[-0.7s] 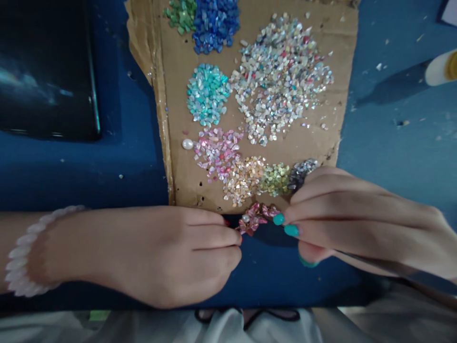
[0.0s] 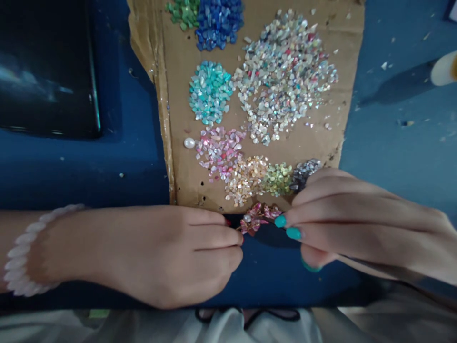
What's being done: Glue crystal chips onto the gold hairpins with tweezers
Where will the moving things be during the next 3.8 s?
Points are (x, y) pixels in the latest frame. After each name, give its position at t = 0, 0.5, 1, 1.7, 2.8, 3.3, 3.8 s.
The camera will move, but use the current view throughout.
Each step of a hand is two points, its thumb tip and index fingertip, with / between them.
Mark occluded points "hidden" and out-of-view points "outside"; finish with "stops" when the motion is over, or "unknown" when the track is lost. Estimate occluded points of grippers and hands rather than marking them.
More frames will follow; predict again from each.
metal tweezers: (375, 264) (373, 265) (372, 263) (364, 263) (340, 252) (341, 261) (304, 297)
left hand: (215, 268)/(216, 277) (215, 269)/(218, 278) (220, 265)/(222, 269) (218, 268)/(220, 267) (217, 261)/(225, 255) stops
right hand: (305, 246)/(294, 251) (311, 252)/(295, 252) (304, 243)/(297, 252) (295, 248)/(293, 244) (293, 257)/(290, 250) (295, 266)/(292, 256) (275, 281)/(275, 266)

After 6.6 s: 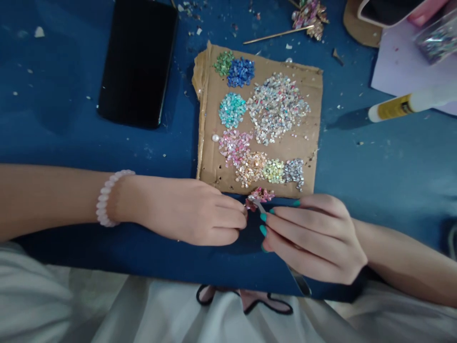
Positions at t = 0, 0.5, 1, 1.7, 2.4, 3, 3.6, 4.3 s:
gold hairpin with pink crystal flower: (255, 199) (254, 199) (254, 197) (255, 199) (252, 199) (268, 206) hidden hidden
metal tweezers: (281, 250) (273, 249) (272, 245) (292, 250) (335, 208) (360, 142) (356, 127) (346, 139)
left hand: (227, 228)/(229, 239) (225, 229)/(226, 240) (224, 227)/(229, 241) (223, 226)/(228, 236) (226, 234)/(230, 234) (234, 231)/(242, 232) (239, 173)/(257, 200) outside
right hand: (268, 238)/(267, 238) (272, 246)/(262, 238) (282, 253)/(260, 234) (275, 235)/(275, 236) (299, 207)/(295, 205) (343, 135)/(334, 134) (364, 118)/(332, 122) (359, 129)/(318, 135)

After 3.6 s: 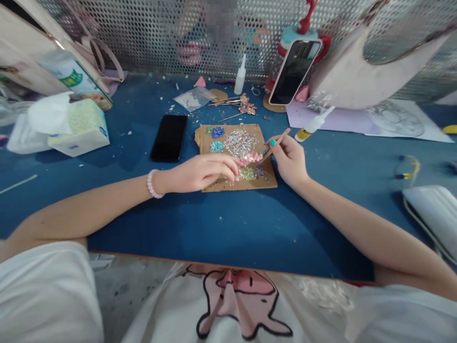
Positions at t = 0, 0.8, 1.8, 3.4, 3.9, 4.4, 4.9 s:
gold hairpin with pink crystal flower: (245, 161) (209, 44) (216, 42) hidden (218, 42) stops
metal tweezers: (276, 144) (272, 149) (270, 151) (267, 154) stops
gold hairpin with purple and green crystals: (244, 108) (244, 108) (244, 108) (244, 108) (244, 108) (243, 83) (202, 36)
left hand: (222, 171)/(233, 183) (216, 37)/(211, 31) (219, 65)/(218, 44) unknown
right hand: (271, 139)/(268, 145) (269, 143)/(263, 152) (264, 148)/(260, 157) (263, 151)/(259, 160) stops

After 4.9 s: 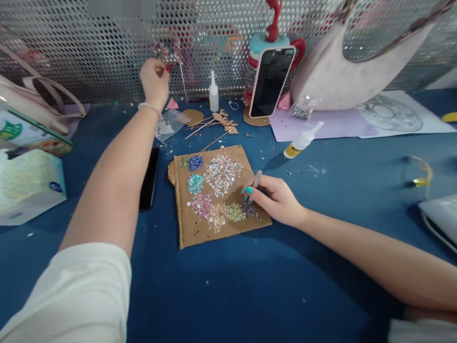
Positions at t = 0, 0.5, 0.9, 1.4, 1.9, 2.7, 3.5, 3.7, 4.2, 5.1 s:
gold leaf hairpin: (216, 117) (216, 117) (216, 117) (216, 117) (216, 117) (216, 116) (215, 120) (215, 119) (209, 115) (191, 105)
left hand: (174, 73)/(166, 66) (177, 84)/(167, 75) (181, 86)/(173, 74) (181, 73)/(171, 66) (207, 125)/(206, 125) (208, 118)/(209, 119) (208, 126)/(207, 123) (207, 123)/(207, 123) unknown
right hand: (246, 188)/(244, 194) (246, 188)/(245, 195) (245, 188)/(244, 195) (246, 189)/(245, 195) (246, 188)/(243, 194) (246, 188)/(243, 193) (247, 188)/(246, 195) (247, 188)/(245, 194) (246, 188)/(245, 195) (251, 178)/(248, 184)

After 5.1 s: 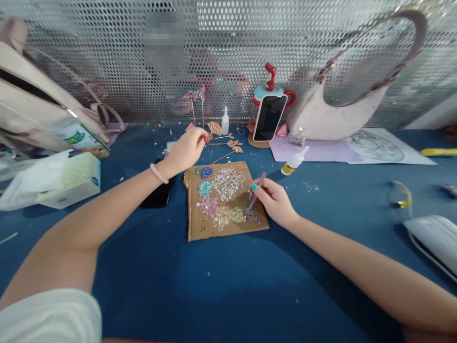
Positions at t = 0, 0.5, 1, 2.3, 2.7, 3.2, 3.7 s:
metal tweezers: (257, 190) (256, 180) (260, 180) (267, 190) stops
gold leaf hairpin: (211, 129) (212, 237) (216, 243) (217, 234) (228, 141) (231, 145) (231, 145)
left hand: (203, 140)/(208, 140) (209, 241)/(210, 242) (209, 250)/(211, 252) (206, 240)/(210, 240) (222, 145)/(222, 147) (219, 143)/(218, 145) (227, 157)/(231, 156)
right hand: (252, 185)/(250, 192) (249, 182)/(252, 190) (262, 182)/(260, 177) (234, 223)/(225, 207) stops

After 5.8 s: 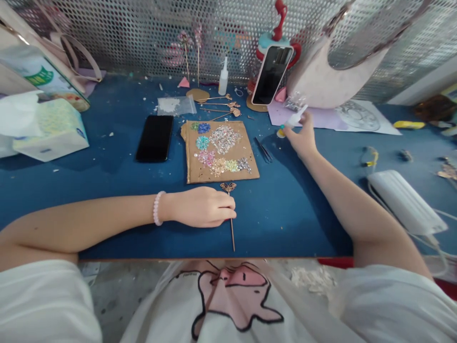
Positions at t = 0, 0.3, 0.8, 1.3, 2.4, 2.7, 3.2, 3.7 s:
glue bottle with yellow label: (291, 122) (284, 125) (280, 126) (272, 96) (263, 105) (264, 107) (267, 142) (242, 184)
left hand: (226, 215)/(230, 217) (227, 218)/(230, 221) (229, 218)/(232, 221) (229, 220)/(233, 222) (230, 218)/(233, 222) (229, 218)/(233, 222) (232, 196)/(227, 198) (232, 191)/(211, 198)
right hand: (272, 132)/(270, 122) (274, 134)/(279, 125) (266, 135)/(271, 125) (259, 95)/(259, 100) (251, 113)/(261, 79) (249, 115)/(262, 81) (255, 143)/(253, 130) (236, 180)/(234, 178)

